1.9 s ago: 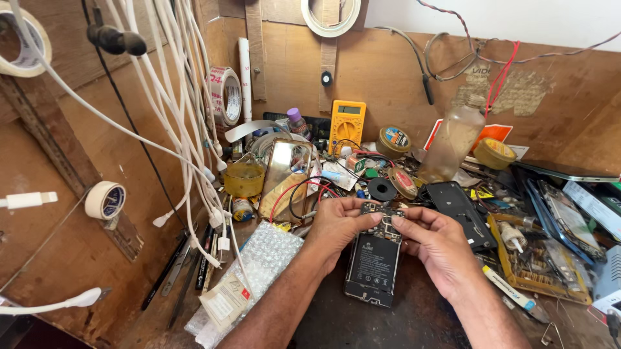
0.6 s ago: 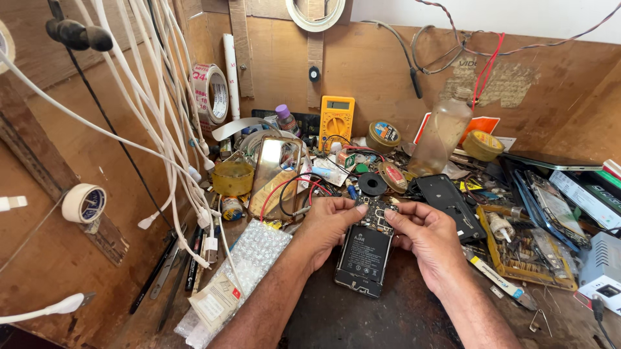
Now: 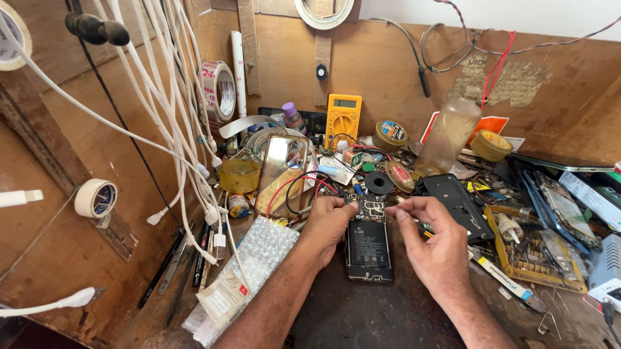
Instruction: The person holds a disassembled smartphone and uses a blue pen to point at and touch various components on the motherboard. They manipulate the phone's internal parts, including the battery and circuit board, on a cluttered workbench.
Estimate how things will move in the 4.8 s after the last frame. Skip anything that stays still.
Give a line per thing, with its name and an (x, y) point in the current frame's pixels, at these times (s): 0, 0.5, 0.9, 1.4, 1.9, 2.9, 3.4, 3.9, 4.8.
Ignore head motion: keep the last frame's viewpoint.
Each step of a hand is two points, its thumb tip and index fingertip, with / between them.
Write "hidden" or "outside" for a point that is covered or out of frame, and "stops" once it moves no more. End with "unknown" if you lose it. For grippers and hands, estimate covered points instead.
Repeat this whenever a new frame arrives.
left hand: (356, 205)/(357, 207) (353, 203)/(358, 203) (352, 204)/(358, 205) (355, 206)/(361, 206) (356, 204)/(362, 206) (356, 204)/(361, 203) (360, 201)/(365, 201) (358, 206)/(368, 199) (357, 206)/(370, 199)
right hand: (402, 214)/(403, 208) (384, 229)/(378, 219) (384, 239)/(373, 222) (385, 246)/(374, 226) (391, 245)/(384, 227) (392, 249)/(383, 230) (410, 232)/(406, 221) (391, 249)/(388, 230) (399, 240)/(393, 222)

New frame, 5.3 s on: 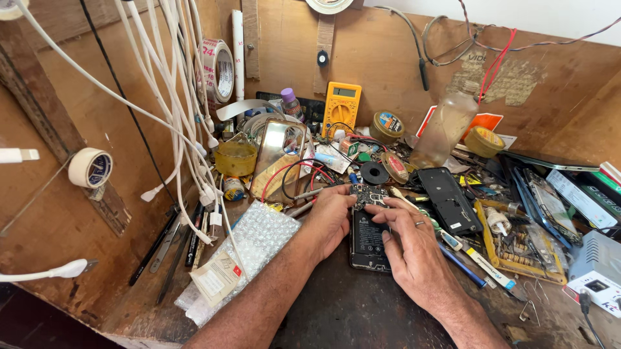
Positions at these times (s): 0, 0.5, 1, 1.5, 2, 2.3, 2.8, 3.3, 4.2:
left hand: (355, 194)/(369, 189) (353, 195)/(364, 190) (356, 197)/(367, 191) (365, 205)/(370, 190) (365, 209)/(368, 191) (365, 209)/(370, 191) (348, 189)/(363, 192) (356, 191)/(367, 193) (371, 204)/(370, 187)
right hand: (385, 237)/(378, 218) (383, 240)/(369, 216) (401, 221)/(399, 215) (399, 226)/(398, 215) (397, 232)/(394, 212) (392, 234)/(383, 221) (393, 240)/(376, 215) (400, 225)/(397, 211) (420, 209)/(423, 201)

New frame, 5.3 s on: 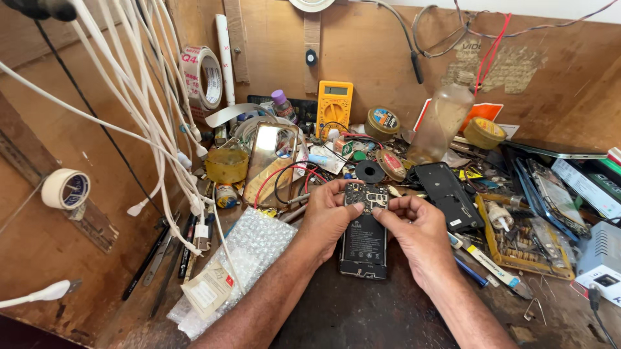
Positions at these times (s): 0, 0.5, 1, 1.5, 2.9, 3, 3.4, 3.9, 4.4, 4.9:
opened black smartphone with exposed battery and motherboard: (365, 231) (373, 228) (380, 233) (379, 234) (377, 233) (376, 234) (374, 231) (371, 232) (368, 231) (377, 222)
left hand: (363, 204)/(363, 185) (368, 206)/(373, 187) (374, 211)/(382, 192) (374, 212)/(383, 193) (374, 210)/(383, 190) (373, 212)/(382, 193) (368, 210)/(376, 189) (368, 209)/(372, 190) (365, 193)/(368, 189) (369, 208)/(365, 195)
right hand: (377, 212)/(384, 208) (394, 203)/(393, 199) (409, 184)/(394, 187) (403, 189)/(398, 186) (399, 190)/(390, 188) (393, 192)/(388, 188) (413, 189)/(394, 189) (391, 203)/(388, 196) (386, 196)/(382, 192) (401, 188)/(399, 188)

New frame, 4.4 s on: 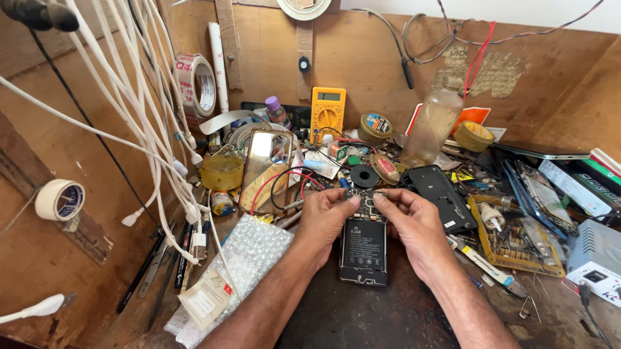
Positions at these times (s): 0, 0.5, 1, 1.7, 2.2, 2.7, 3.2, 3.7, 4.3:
opened black smartphone with exposed battery and motherboard: (364, 237) (372, 228) (366, 222) (349, 190) (337, 189) (334, 190) (334, 190) (335, 196) (340, 188)
left hand: (360, 199)/(363, 195) (365, 214)/(360, 201) (352, 187)/(356, 190) (365, 195)/(356, 187) (358, 203)/(347, 185) (356, 204)/(349, 186) (355, 204)/(345, 188) (356, 208)/(347, 191) (360, 204)/(355, 184)
right hand: (380, 202)/(377, 198) (395, 193)/(394, 193) (396, 205)/(394, 201) (387, 202)/(385, 202) (386, 201)/(391, 184) (384, 203)/(386, 188) (381, 211)/(375, 193) (375, 222)/(369, 200) (400, 203)/(405, 189)

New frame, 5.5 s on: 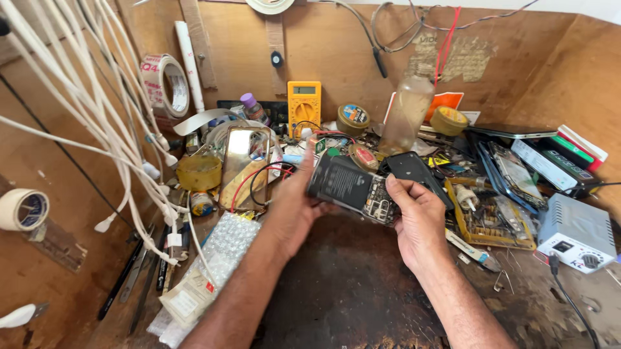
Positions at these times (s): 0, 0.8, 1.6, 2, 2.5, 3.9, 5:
opened black smartphone with exposed battery and motherboard: (352, 191) (336, 198) (331, 214) stops
left hand: (306, 154)/(332, 170) (337, 200)/(329, 183) (326, 199)/(316, 170) (329, 201)/(320, 169) (332, 200)/(322, 168) (332, 201)/(324, 171) (330, 203)/(322, 173)
right hand: (393, 179)/(391, 185) (359, 200)/(356, 196) (356, 197)/(354, 198) (354, 197)/(351, 201) (353, 196)/(351, 202) (351, 196)/(349, 202) (356, 196)/(354, 198)

